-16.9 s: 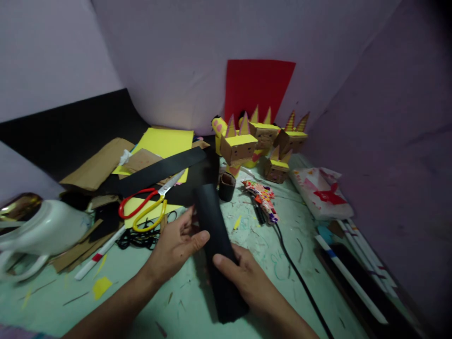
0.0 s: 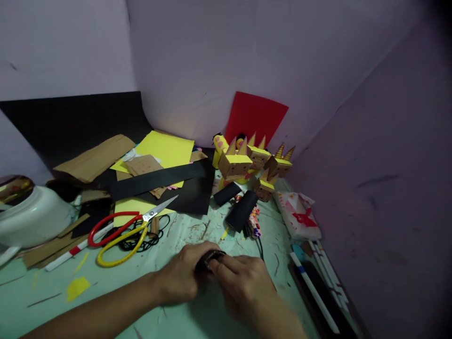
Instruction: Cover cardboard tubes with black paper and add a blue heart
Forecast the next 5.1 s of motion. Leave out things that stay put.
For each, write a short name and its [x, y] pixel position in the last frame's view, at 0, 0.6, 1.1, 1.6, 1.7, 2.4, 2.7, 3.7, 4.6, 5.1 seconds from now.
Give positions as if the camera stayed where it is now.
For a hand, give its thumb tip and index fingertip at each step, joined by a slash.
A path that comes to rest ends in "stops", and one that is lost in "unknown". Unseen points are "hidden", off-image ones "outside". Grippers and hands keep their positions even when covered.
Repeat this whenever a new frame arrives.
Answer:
black paper-covered cardboard tube: [209, 263] [221, 233] [212, 242] [214, 244] [215, 243] [204, 248] [203, 254] [212, 238] [214, 239] [217, 240]
left hand: [207, 280]/[222, 262] [200, 237]/[207, 216] [185, 211]/[201, 206] [184, 215]/[203, 209] [193, 238]/[203, 206] [217, 270]/[216, 241] [220, 273]/[220, 252] [201, 235]/[199, 236] [208, 237]/[199, 238] [210, 242]/[204, 237]
right hand: [223, 273]/[207, 273] [231, 242]/[230, 241] [225, 244]/[214, 249] [229, 243]/[216, 252] [233, 238]/[223, 247] [220, 250]/[207, 251] [219, 252]/[207, 255] [224, 243]/[216, 248] [221, 253]/[218, 244] [228, 252]/[226, 254]

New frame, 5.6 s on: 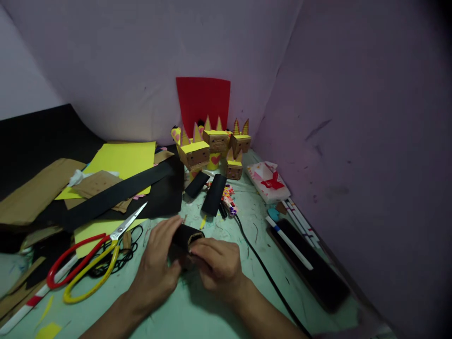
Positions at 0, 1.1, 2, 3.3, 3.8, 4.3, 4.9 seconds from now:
black paper-covered cardboard tube: [186, 239] [189, 249] [171, 238] [168, 232] [165, 232] [157, 232] [181, 242]
black paper-covered cardboard tube: [197, 184] [197, 184] [197, 184] [193, 184] [193, 186] [200, 208] [205, 241]
left hand: [181, 250]/[182, 222] [184, 256]/[190, 234] [175, 239]/[171, 226] [168, 240]/[168, 222] [169, 238]/[169, 221] [160, 233]/[161, 220] [185, 250]/[187, 231]
right hand: [195, 254]/[183, 254] [186, 257]/[184, 233] [223, 219]/[230, 211] [187, 186]/[196, 182] [189, 186]/[198, 180] [198, 215]/[209, 205] [200, 265]/[197, 222]

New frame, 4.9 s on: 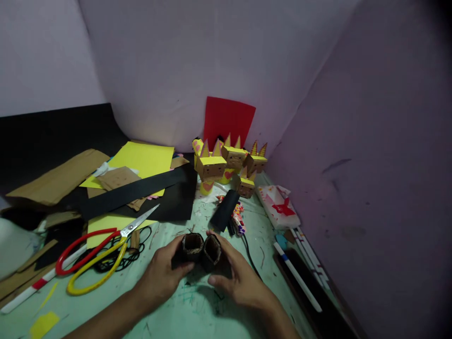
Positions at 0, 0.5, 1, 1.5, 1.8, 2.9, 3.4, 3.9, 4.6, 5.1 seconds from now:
black paper-covered cardboard tube: [214, 254] [215, 245] [215, 245] [216, 245] [212, 247] [211, 251] [213, 249] [211, 254] stops
left hand: [193, 259]/[197, 240] [195, 255]/[195, 236] [196, 256]/[196, 236] [197, 254]/[195, 236] [198, 245]/[195, 235] [197, 253]/[201, 239] [194, 259]/[197, 242] [194, 262]/[197, 248] [197, 246]/[198, 253] [198, 257]/[199, 244]
right hand: [206, 279]/[208, 233] [208, 256]/[206, 243] [207, 257]/[204, 242] [206, 259]/[207, 237] [211, 246]/[207, 247] [209, 253]/[203, 237] [209, 260]/[203, 235] [209, 260]/[200, 241] [209, 246]/[198, 252] [209, 255]/[202, 240]

